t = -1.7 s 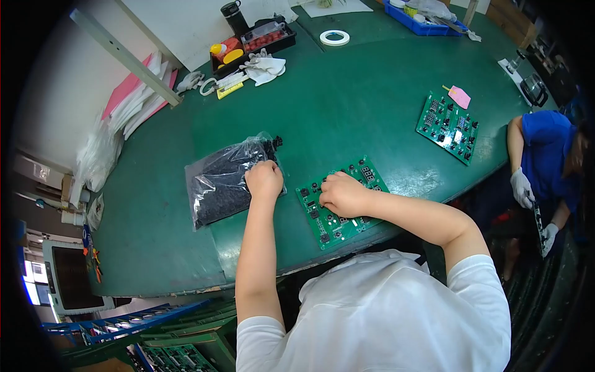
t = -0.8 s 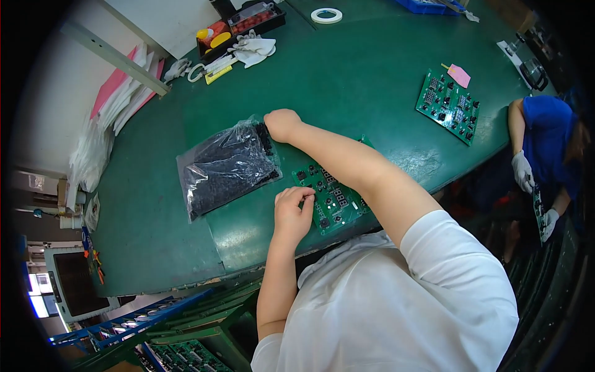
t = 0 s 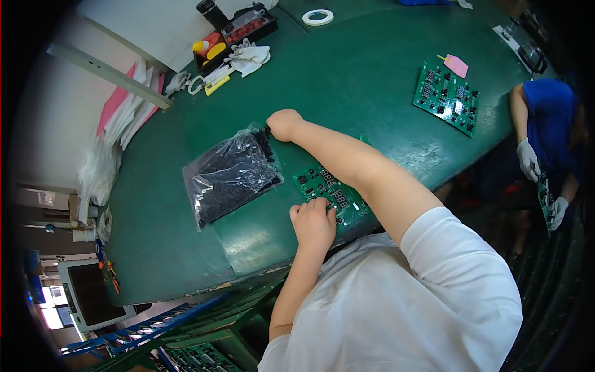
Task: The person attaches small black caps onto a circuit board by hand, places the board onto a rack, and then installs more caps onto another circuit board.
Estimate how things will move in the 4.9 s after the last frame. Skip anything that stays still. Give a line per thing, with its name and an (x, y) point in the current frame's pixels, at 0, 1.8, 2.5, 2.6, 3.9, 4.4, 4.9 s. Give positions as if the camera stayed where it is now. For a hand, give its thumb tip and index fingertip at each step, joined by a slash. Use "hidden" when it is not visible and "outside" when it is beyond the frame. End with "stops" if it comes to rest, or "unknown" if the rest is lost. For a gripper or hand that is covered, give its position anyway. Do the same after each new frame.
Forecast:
left hand: (331, 210)/(328, 210) (309, 163)/(309, 160) (346, 183)/(347, 180) (346, 183)/(347, 180) (337, 182)/(338, 179) (338, 185)/(338, 181) (309, 167)/(308, 162)
right hand: (278, 130)/(277, 131) (331, 148)/(333, 147) (280, 125)/(280, 123) (280, 126)/(281, 124) (368, 171)/(367, 168) (360, 185)/(359, 181) (339, 209)/(342, 206)

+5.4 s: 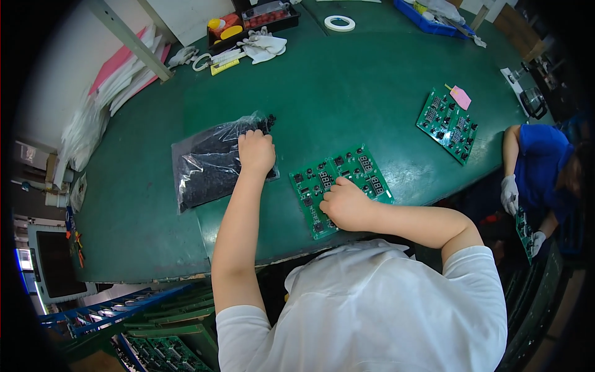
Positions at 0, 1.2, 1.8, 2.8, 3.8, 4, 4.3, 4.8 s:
left hand: (270, 144)/(267, 144) (328, 230)/(331, 224) (333, 235)/(333, 231) (274, 138)/(271, 134) (338, 147)/(338, 145) (341, 147)/(340, 147) (343, 151)/(339, 151) (347, 161)/(343, 160)
right hand: (329, 210)/(333, 209) (276, 120)/(271, 117) (275, 123)/(270, 119) (289, 122)/(289, 121) (355, 157)/(356, 156) (354, 160)/(355, 159) (353, 159)/(354, 158) (353, 120)/(353, 121)

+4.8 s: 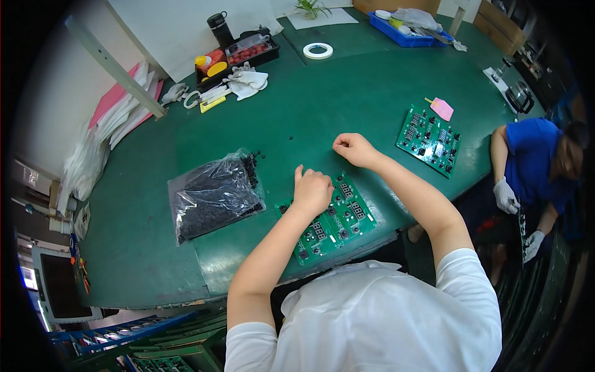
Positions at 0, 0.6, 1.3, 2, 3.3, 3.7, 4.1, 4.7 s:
small black cap: (291, 138) (301, 133) (349, 166) hidden hidden hidden hidden hidden
left hand: (330, 188)/(327, 188) (317, 171)/(314, 171) (290, 165)/(290, 164) (340, 205)/(334, 206) (256, 159)/(255, 160) (304, 176)/(305, 172) (339, 201)/(336, 199) (345, 205)/(339, 204)
right hand: (334, 148)/(334, 149) (304, 135)/(305, 136) (345, 173)/(345, 173) (314, 153)/(312, 154) (352, 189)/(350, 187) (353, 188)/(350, 187) (352, 190)/(349, 187) (326, 164)/(326, 165)

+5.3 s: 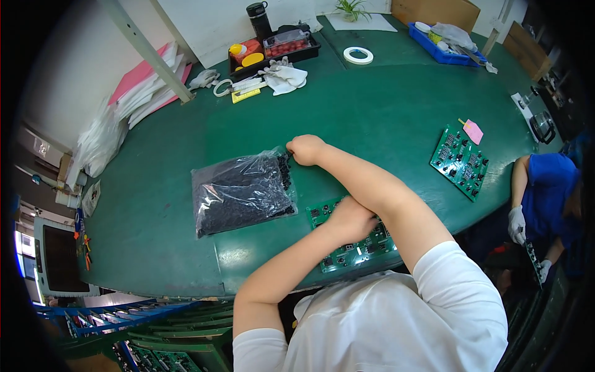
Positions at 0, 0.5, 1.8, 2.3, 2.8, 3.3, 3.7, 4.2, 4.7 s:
left hand: (374, 213)/(376, 207) (288, 166)/(286, 166) (376, 206)/(373, 203) (384, 213)/(384, 212) (373, 207)/(372, 203) (290, 169)/(286, 172) (295, 171)/(293, 171) (351, 176)/(352, 172) (348, 201)/(348, 199)
right hand: (296, 156)/(294, 153) (309, 159)/(310, 158) (382, 209)/(380, 205) (390, 192)/(389, 188) (314, 154)/(308, 148) (288, 161)/(287, 155) (302, 157)/(301, 154) (353, 177)/(352, 178) (405, 196)/(403, 193)

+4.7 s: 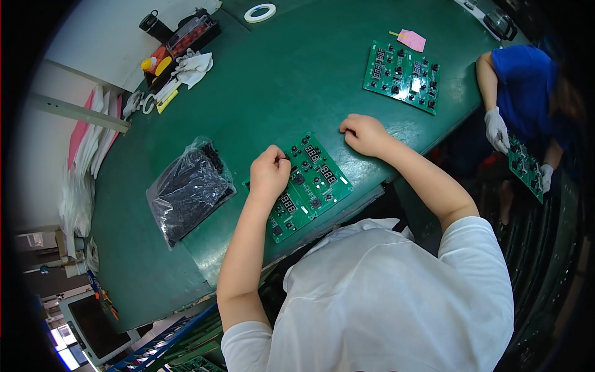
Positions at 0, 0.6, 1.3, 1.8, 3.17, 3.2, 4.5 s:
left hand: (282, 160)/(281, 159) (268, 166)/(267, 160) (270, 182)/(267, 173) (269, 173)/(274, 174) (287, 194)/(296, 183) (291, 196)/(299, 182) (336, 206)/(333, 204)
right hand: (346, 132)/(343, 130) (323, 184)/(324, 182) (330, 184)/(328, 181) (329, 183)/(332, 183) (322, 188)/(326, 185) (322, 188)/(326, 185) (387, 84)/(388, 83)

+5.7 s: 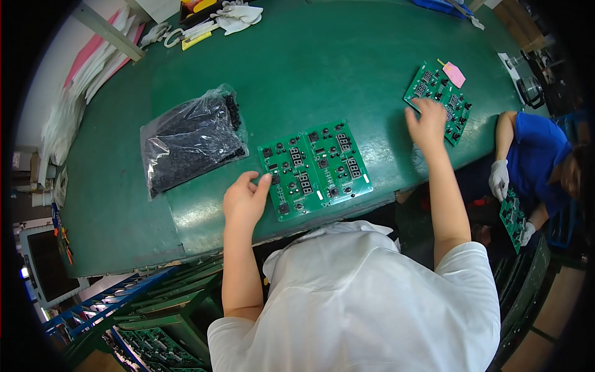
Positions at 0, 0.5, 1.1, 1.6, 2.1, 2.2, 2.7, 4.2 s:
green circuit board with digit displays: (315, 170) (308, 163) (157, 254) outside outside outside outside hidden
left hand: (265, 176)/(256, 176) (276, 168)/(259, 173) (158, 315)/(168, 314) outside outside outside outside unknown
right hand: (408, 112)/(412, 105) (352, 185)/(352, 155) (351, 117)/(346, 106) (347, 101)/(345, 95) (371, 94)/(370, 87) (379, 94)/(378, 86) (383, 101)/(385, 95) (446, 117)/(452, 112)

